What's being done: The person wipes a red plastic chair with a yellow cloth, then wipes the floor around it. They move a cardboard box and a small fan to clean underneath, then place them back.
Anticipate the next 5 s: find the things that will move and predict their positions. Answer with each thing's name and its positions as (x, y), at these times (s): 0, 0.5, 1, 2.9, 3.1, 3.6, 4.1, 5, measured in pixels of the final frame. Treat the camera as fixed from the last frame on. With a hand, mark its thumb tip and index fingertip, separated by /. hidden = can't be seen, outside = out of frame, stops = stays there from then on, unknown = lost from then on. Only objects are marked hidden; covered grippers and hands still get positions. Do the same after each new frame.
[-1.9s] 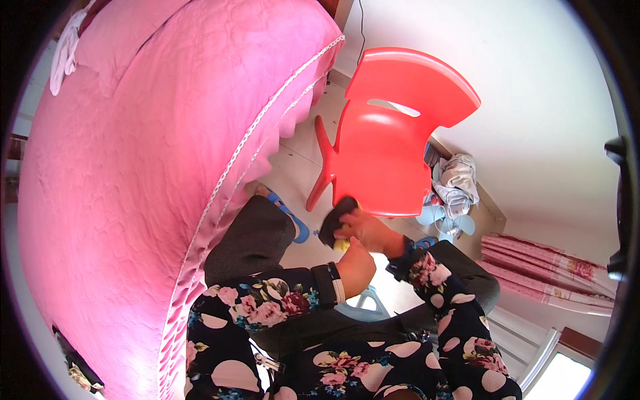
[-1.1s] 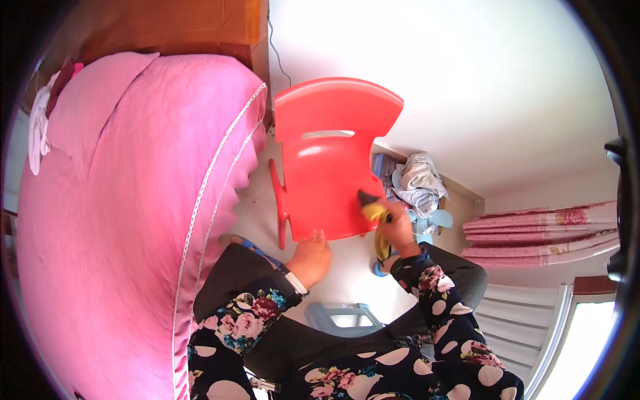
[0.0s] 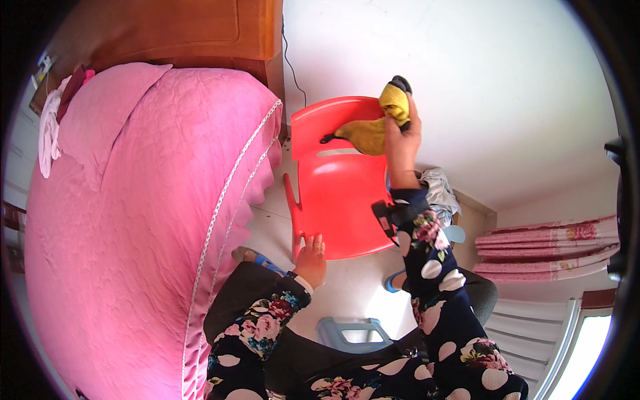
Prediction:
yellow and gray cloth: (386, 114) (316, 115) (301, 170) (331, 139) (387, 153) (363, 169) (365, 192) (342, 206)
left hand: (322, 278)/(321, 242) (321, 281)/(319, 243) (320, 285)/(319, 244) (317, 283)/(318, 243) (317, 283)/(319, 243) (319, 283)/(319, 241) (320, 282)/(319, 241) (327, 261)/(324, 237)
right hand: (388, 119)/(400, 97) (323, 144)/(321, 118) (312, 180)/(303, 164) (331, 162)/(326, 158) (385, 169)/(383, 161) (358, 187)/(358, 170) (367, 206)/(367, 187) (350, 223)/(347, 205)

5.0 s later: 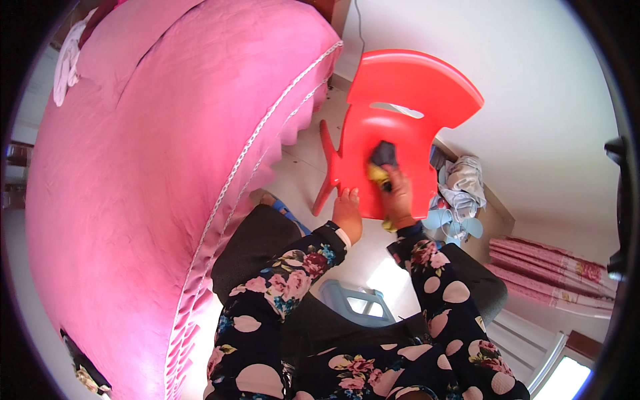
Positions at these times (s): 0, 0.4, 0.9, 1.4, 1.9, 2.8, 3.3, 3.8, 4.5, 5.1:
red plastic chair: (392, 130) (392, 130) (392, 130) (392, 130) (386, 134) (386, 151) (387, 155) (398, 159) (370, 170) (368, 167)
yellow and gray cloth: (381, 168) (421, 165) (413, 190) (387, 220) (392, 187) (377, 198) (413, 220) (460, 239) (380, 222) (361, 201)
left hand: (352, 222)/(354, 196) (342, 238)/(349, 197) (346, 232)/(343, 200) (388, 101)/(388, 66) (365, 81)/(355, 44) (379, 94)/(361, 79) (388, 94)/(369, 87) (369, 145)/(360, 118) (297, 136)/(285, 119) (301, 137)/(293, 119)
right hand: (384, 187)/(386, 168) (415, 178)/(422, 161) (408, 207)/(415, 188) (389, 234)/(396, 211) (384, 210)/(390, 191) (373, 222)/(378, 201) (410, 232)/(424, 213) (456, 245)/(470, 232) (395, 252)/(387, 223) (380, 222)/(365, 198)

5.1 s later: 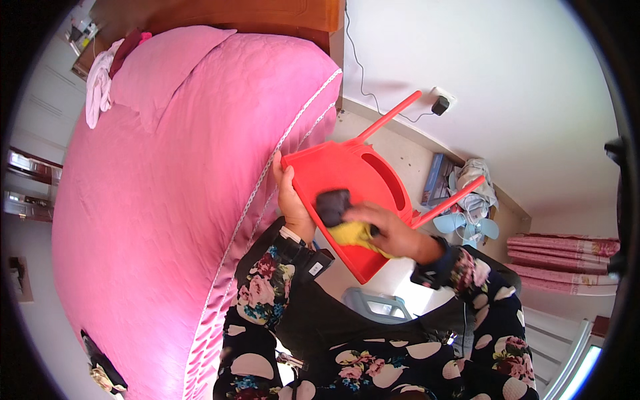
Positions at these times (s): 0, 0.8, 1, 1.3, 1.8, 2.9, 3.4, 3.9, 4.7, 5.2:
red plastic chair: (360, 184) (361, 184) (366, 184) (351, 202) (349, 200) (339, 199) (347, 194) stops
yellow and gray cloth: (342, 219) (332, 236) (354, 240) (349, 157) (370, 174) (352, 151) (380, 153) (409, 188) (478, 175) (482, 164)
left hand: (288, 167)/(283, 151) (280, 155)/(310, 142) (311, 161)/(289, 149) (310, 174)/(285, 152) (302, 184)/(282, 156) (286, 191)/(275, 168) (291, 186)/(285, 164) (283, 182)/(283, 162) stops
right hand: (364, 236)/(343, 216) (366, 259)/(335, 249) (384, 248)/(358, 235) (357, 168)/(352, 147) (367, 201)/(369, 174) (354, 153)/(351, 139) (376, 148)/(376, 136) (410, 196)/(417, 181) (471, 191)/(478, 180) (472, 175)/(484, 164)

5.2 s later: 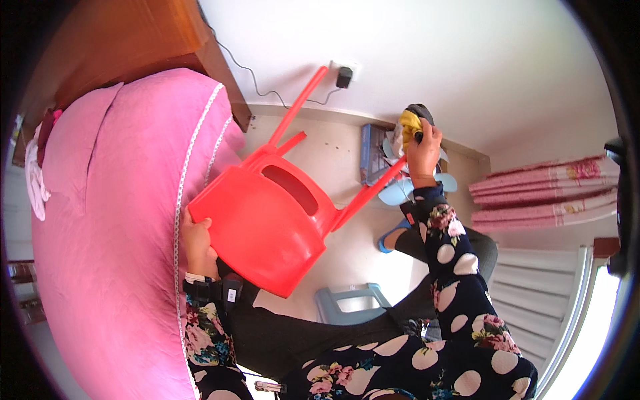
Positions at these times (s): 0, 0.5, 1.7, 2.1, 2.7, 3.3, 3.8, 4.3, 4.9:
yellow and gray cloth: (414, 122) (278, 150) (302, 144) (320, 132) (321, 211) (274, 164) (336, 204) (332, 220) (342, 201)
left hand: (209, 220)/(201, 200) (212, 232)/(201, 210) (215, 233)/(205, 211) (216, 229)/(206, 208) (213, 228)/(207, 207) (214, 226)/(206, 206) (215, 216)/(209, 196) (216, 213)/(210, 193) (218, 210)/(212, 191)
right hand: (406, 137)/(415, 121) (284, 151)/(267, 138) (302, 148)/(297, 140) (327, 154)/(318, 133) (337, 219)/(326, 197) (283, 173)/(278, 157) (343, 226)/(337, 206) (354, 226)/(339, 217) (352, 211)/(341, 198)

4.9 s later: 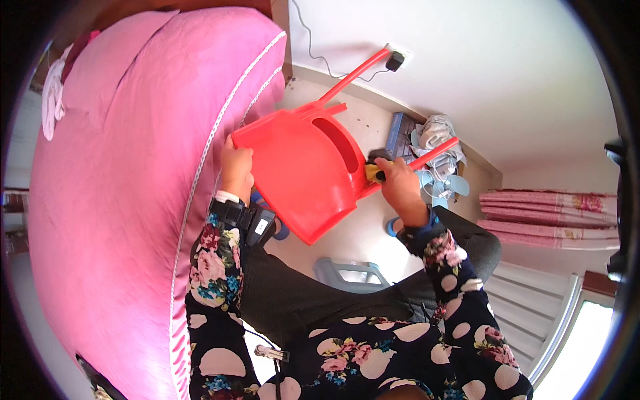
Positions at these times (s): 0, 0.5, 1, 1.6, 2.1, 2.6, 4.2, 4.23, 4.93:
red plastic chair: (315, 160) (311, 156) (306, 158) (308, 164) (294, 180) (302, 189) (312, 167) (311, 167) (359, 152)
yellow and gray cloth: (376, 167) (348, 178) (329, 167) (297, 214) (268, 127) (261, 160) (320, 212) (322, 220) (406, 189)
left hand: (250, 149)/(247, 130) (251, 148)/(250, 129) (252, 149)/(249, 131) (246, 149)/(247, 136) (227, 136)/(247, 131) (230, 140)/(245, 133) (241, 150)/(238, 136) (240, 151)/(235, 136) (283, 138)/(284, 130)
right hand: (383, 179)/(376, 165) (363, 199)/(344, 191) (339, 186)/(328, 166) (322, 229)/(302, 228) (275, 128)/(266, 115) (272, 169)/(253, 158) (336, 231)/(324, 215) (337, 236)/(323, 222) (419, 208)/(409, 181)

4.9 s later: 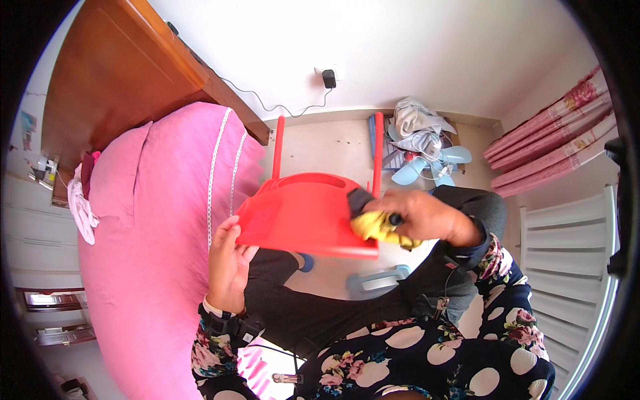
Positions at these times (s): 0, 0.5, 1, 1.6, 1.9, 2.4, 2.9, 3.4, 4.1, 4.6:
red plastic chair: (315, 202) (317, 167) (308, 169) (287, 175) (280, 173) (269, 176) (267, 179) (272, 173) (276, 171) (279, 170)
yellow and gray cloth: (372, 220) (438, 165) (443, 161) (335, 165) (302, 219) (302, 242) (332, 251) (317, 194) (333, 186) (318, 220)
left hand: (236, 228)/(238, 216) (240, 170)/(221, 164) (243, 150)/(238, 155) (225, 174)/(223, 181) (227, 173)/(225, 183) (233, 166)/(230, 173) (233, 162)/(228, 174) (228, 168)/(225, 176) stops
right hand: (396, 232)/(371, 212) (439, 170)/(439, 141) (444, 163)/(442, 135) (338, 181)/(328, 169) (318, 226)/(303, 220) (323, 249)/(307, 248) (351, 255)/(337, 257) (326, 212)/(310, 199) (348, 201)/(333, 191) (334, 233)/(319, 228)

